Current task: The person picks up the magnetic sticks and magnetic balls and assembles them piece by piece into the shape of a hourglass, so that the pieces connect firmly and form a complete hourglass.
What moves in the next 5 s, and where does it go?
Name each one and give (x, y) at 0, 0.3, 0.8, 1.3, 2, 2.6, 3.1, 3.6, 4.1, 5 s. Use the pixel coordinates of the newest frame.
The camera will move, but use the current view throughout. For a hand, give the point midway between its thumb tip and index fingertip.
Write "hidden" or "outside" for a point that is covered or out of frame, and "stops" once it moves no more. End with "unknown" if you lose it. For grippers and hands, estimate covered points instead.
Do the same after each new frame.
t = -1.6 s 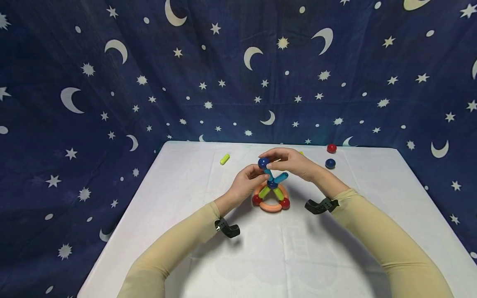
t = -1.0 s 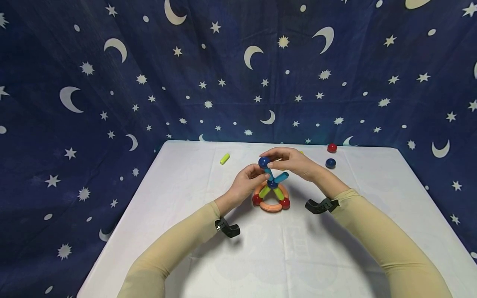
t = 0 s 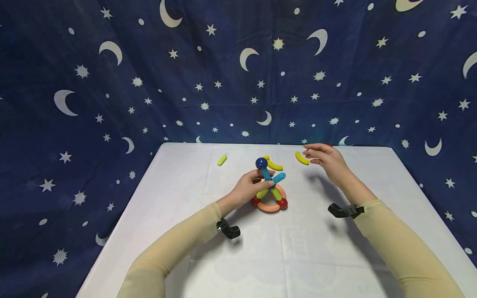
blue magnetic ball: (326, 164) (326, 164) (327, 163) (327, 163) (325, 157) (295, 161) (289, 167) (287, 169) stops
right hand: (308, 148) (333, 148) (335, 158) (333, 159) (329, 155) (299, 159) (292, 166) (290, 168) (288, 166) (289, 164)

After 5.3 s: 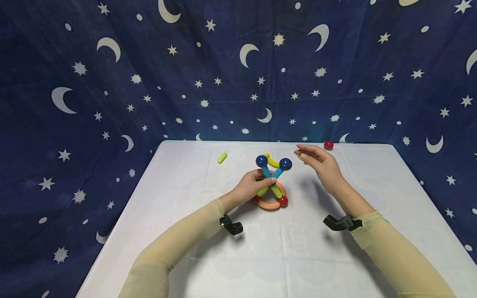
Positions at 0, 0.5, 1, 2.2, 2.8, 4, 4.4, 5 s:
yellow curved magnetic stick: (300, 156) (300, 156) (300, 156) (302, 163) (303, 174) (303, 178) (303, 172) (298, 153)
right hand: (302, 150) (310, 146) (311, 148) (309, 166) (310, 175) (307, 179) (305, 174) (299, 150)

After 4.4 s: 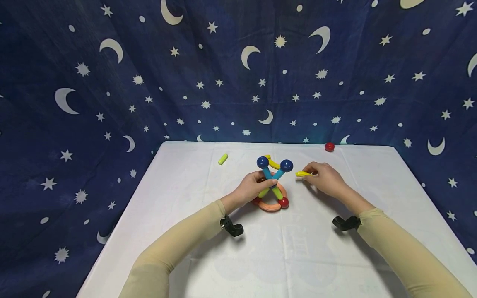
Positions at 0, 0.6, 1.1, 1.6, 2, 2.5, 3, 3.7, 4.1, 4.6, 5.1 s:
yellow curved magnetic stick: (304, 174) (299, 154) (292, 151) (289, 150) (287, 150) (281, 150) (276, 153) stops
right hand: (306, 175) (300, 151) (293, 147) (289, 147) (288, 146) (281, 146) (276, 149) (274, 150) stops

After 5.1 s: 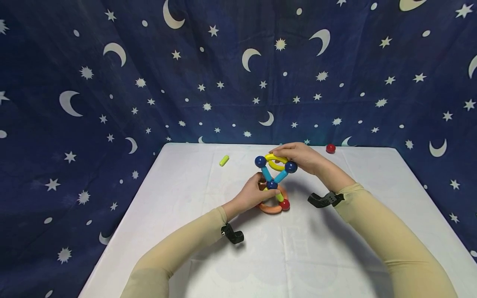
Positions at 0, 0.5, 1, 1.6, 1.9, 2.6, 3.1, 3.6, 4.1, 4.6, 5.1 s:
blue magnetic ball: (291, 167) (291, 168) (291, 175) (293, 184) stops
yellow curved magnetic stick: (277, 157) (278, 157) (283, 160) (294, 169) stops
short lime green magnetic stick: (224, 161) (224, 161) (224, 161) hidden hidden (226, 159) (226, 159) (233, 160) (248, 165) (262, 172) (267, 176)
left hand: (277, 186) (264, 195) (258, 193) (266, 186) (268, 185) (226, 156) (225, 161) (234, 161) (251, 167) (265, 173) (270, 178)
right hand: (274, 154) (275, 154) (282, 157) (295, 167) stops

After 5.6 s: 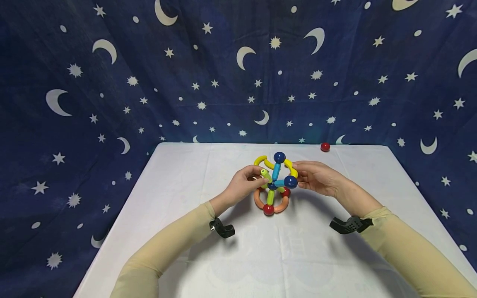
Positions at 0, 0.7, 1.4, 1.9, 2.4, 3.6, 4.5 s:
yellow curved magnetic stick: (292, 168) (292, 168) (292, 168) (286, 167) stops
short lime green magnetic stick: (266, 176) (267, 177) (268, 178) (266, 182) (267, 189) stops
left hand: (269, 178) (270, 179) (262, 184) (259, 191) (250, 170) (282, 162) (282, 165)
right hand: (292, 166) (292, 166) (292, 167) (287, 165) (282, 165) (284, 165) (289, 192)

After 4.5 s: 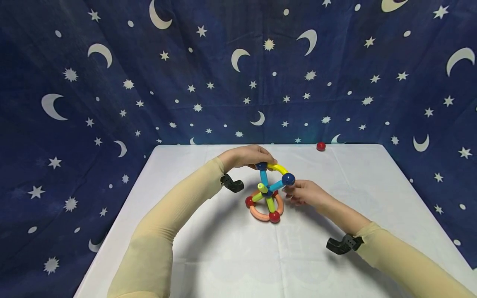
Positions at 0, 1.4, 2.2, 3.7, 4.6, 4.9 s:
blue magnetic ball: (288, 180) (272, 159) (260, 158) stops
yellow curved magnetic stick: (279, 168) (260, 161) (250, 169) stops
short lime green magnetic stick: (262, 189) (273, 183) (271, 180) stops
left hand: (278, 165) (258, 167) (253, 172) stops
right hand: (285, 192) (281, 192) (274, 184) (327, 146) (321, 150) (321, 153)

